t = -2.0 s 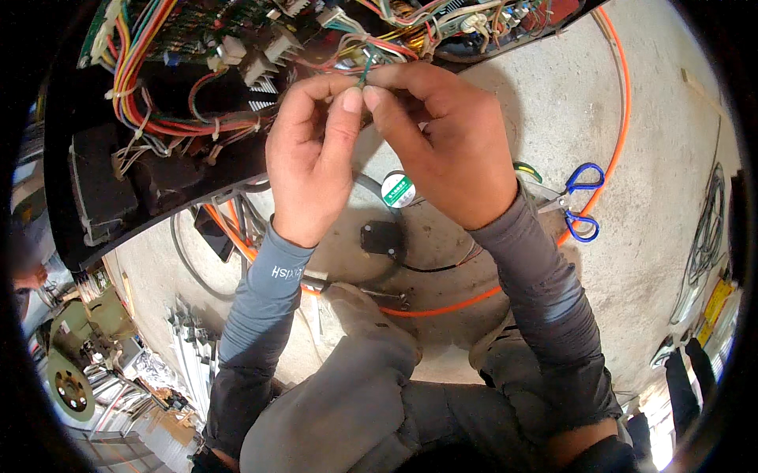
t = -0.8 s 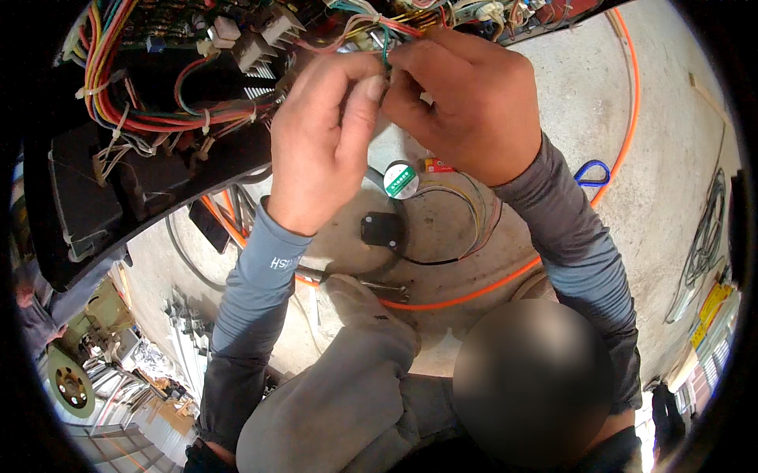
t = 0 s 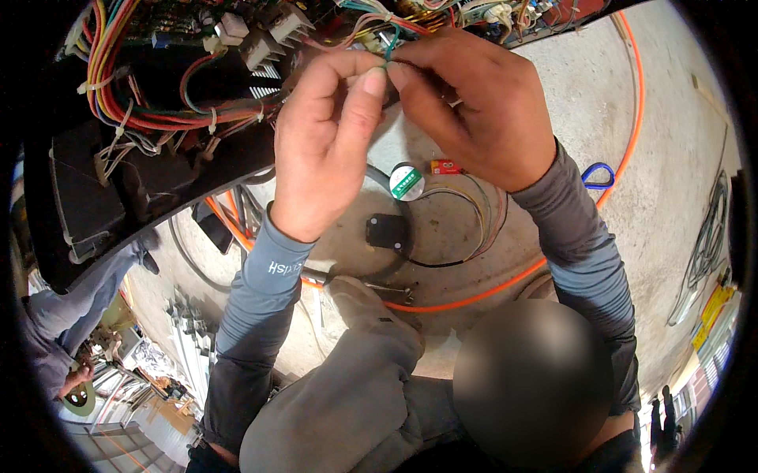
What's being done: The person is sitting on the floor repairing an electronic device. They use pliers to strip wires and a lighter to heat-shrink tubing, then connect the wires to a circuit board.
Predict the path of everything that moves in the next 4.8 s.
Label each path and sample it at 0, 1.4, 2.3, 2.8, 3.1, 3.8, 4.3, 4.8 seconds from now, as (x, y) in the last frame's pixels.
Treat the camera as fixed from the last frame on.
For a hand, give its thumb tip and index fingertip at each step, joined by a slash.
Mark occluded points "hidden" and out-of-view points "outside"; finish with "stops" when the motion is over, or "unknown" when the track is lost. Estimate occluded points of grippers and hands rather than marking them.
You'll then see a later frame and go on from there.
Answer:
blue-handled scissors: (596, 179) (596, 179) (596, 179) (596, 179) (596, 179) (577, 200) (598, 220) (485, 156)
thin green wire: (391, 47) (392, 56) (395, 49) (399, 53) (404, 64) (388, 57) (385, 51) (379, 63)
left hand: (375, 75)/(383, 70) (375, 76)/(378, 69) (380, 78)/(383, 64) (382, 76)/(385, 66) (380, 80)/(379, 67) (371, 83)/(367, 72) (364, 83)/(370, 75) (353, 81)/(360, 82)
right hand: (402, 83)/(408, 63) (405, 79)/(408, 59) (416, 81)/(405, 55) (415, 73)/(410, 54) (433, 87)/(432, 71) (584, 209)/(573, 173) (615, 246)/(601, 200) (497, 187)/(461, 129)

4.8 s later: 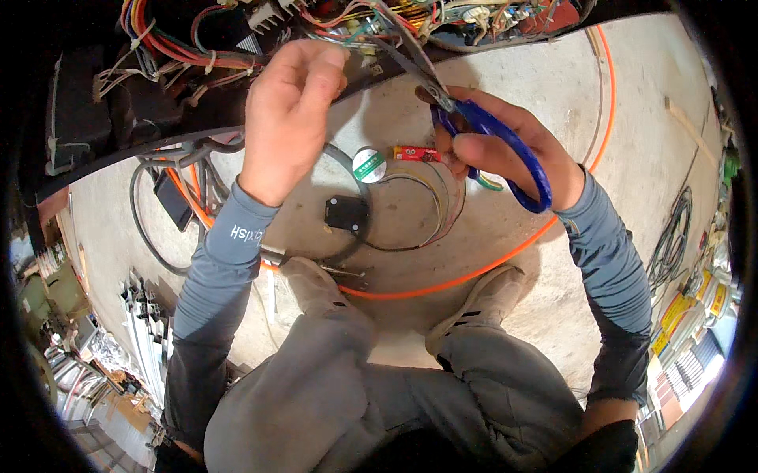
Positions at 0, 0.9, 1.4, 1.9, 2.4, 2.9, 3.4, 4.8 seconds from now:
blue-handled scissors: (456, 109) (425, 102) (431, 104) (432, 104) (446, 84) (441, 91) (432, 104) (419, 81)
left hand: (336, 56)/(341, 60) (345, 52)/(355, 59) (352, 55)/(359, 60) (351, 56)/(359, 56) (355, 58)/(348, 52) (352, 53)/(345, 45) (349, 53)/(358, 52) (348, 46)/(358, 53)
right hand: (461, 159)/(430, 110) (421, 137)/(400, 94) (425, 138)/(409, 92) (429, 131)/(416, 91) (431, 122)/(423, 92) (415, 121)/(418, 104) (413, 129)/(408, 94) (410, 124)/(391, 65)

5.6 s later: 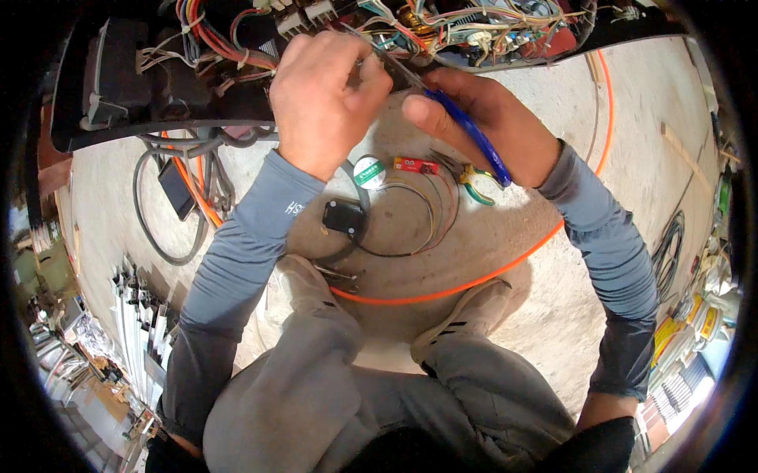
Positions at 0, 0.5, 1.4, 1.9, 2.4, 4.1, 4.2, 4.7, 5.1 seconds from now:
blue-handled scissors: (436, 97) (442, 99) (469, 203) (467, 195) stops
thin green wire: (379, 50) (386, 45) (383, 48) (388, 43) (391, 50) (389, 60) (384, 59) (363, 47) (369, 49)
left hand: (368, 63)/(367, 55) (373, 59)/(366, 47) (368, 60)/(366, 59) (368, 49)/(377, 64) (377, 54)/(388, 59) (381, 73)/(372, 54) (380, 74)/(371, 56) (357, 62)/(350, 43) (363, 58)/(353, 49)
right hand: (410, 120)/(419, 107) (403, 113)/(422, 122) (473, 215)/(479, 177) (425, 105)/(426, 84) (420, 71)/(411, 47) (424, 69)/(405, 41) (424, 69)/(410, 45) (412, 56)/(390, 40) (400, 61)/(382, 38)

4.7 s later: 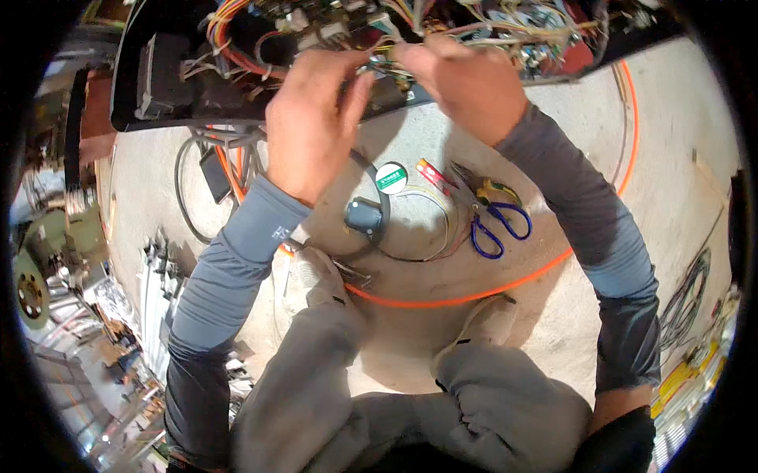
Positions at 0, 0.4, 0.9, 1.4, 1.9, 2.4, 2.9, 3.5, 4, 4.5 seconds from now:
thin green wire: (377, 64) (384, 65) (386, 63) (386, 62) (395, 57) stops
left hand: (369, 77)/(363, 60) (377, 74)/(371, 64) (379, 69)/(379, 63) (386, 67)/(381, 63) (406, 67)/(383, 70) (391, 70)/(388, 68) (392, 71)/(385, 71) (390, 71)/(388, 67) (389, 75)/(381, 72) (404, 68)/(390, 60)
right hand: (424, 72)/(403, 56) (413, 76)/(396, 55) (418, 75)/(407, 64) (412, 75)/(415, 66) (417, 83)/(419, 72) (413, 84)/(414, 67) (420, 79)/(410, 62) (416, 83)/(403, 62) (416, 78)/(402, 61) (412, 82)/(418, 68)

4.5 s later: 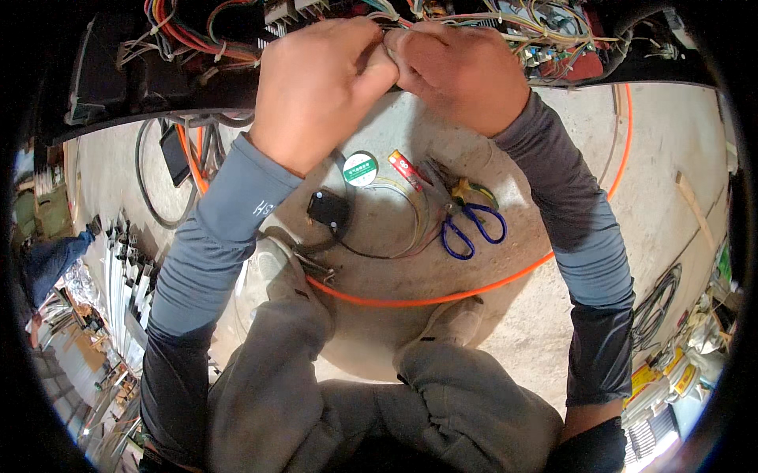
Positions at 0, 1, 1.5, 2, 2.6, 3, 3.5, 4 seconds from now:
left hand: (390, 52)/(374, 41) (375, 43)/(379, 37) (380, 56)/(374, 35) (373, 56)/(374, 46) (372, 75)/(371, 58) (365, 79)/(366, 62) (359, 75)/(361, 64) (352, 73)/(369, 57)
right hand: (398, 68)/(406, 54) (409, 58)/(398, 35) (406, 59)/(403, 35) (404, 58)/(400, 34) (395, 75)/(402, 56) (391, 77)/(392, 70) (384, 85)/(394, 69) (390, 82)/(396, 64)

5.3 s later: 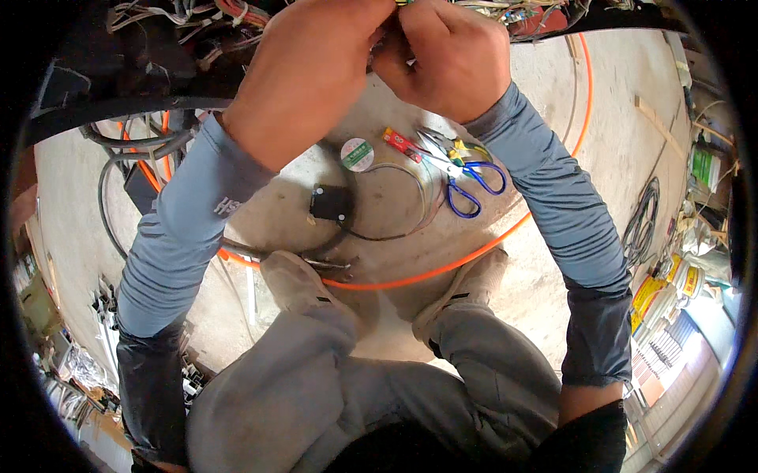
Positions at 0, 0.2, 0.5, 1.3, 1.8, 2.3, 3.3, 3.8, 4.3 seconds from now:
thin green wire: (400, 4) (402, 3) (401, 14) (393, 20) (396, 18) (398, 17) (390, 16) stops
left hand: (364, 38)/(359, 38) (372, 33)/(371, 31) (390, 28)/(389, 16) (379, 23)/(380, 8) (382, 28)/(396, 12) (390, 19)/(381, 18) (386, 17)/(380, 18) (377, 12)/(376, 14) (367, 14)/(368, 9)
right hand: (381, 46)/(413, 31) (383, 48)/(405, 27) (397, 47)/(418, 32) (384, 46)/(407, 35) (387, 42)/(400, 21) (415, 44)/(428, 23) (410, 46)/(417, 25) (396, 20)/(420, 23) (394, 19)/(420, 13)

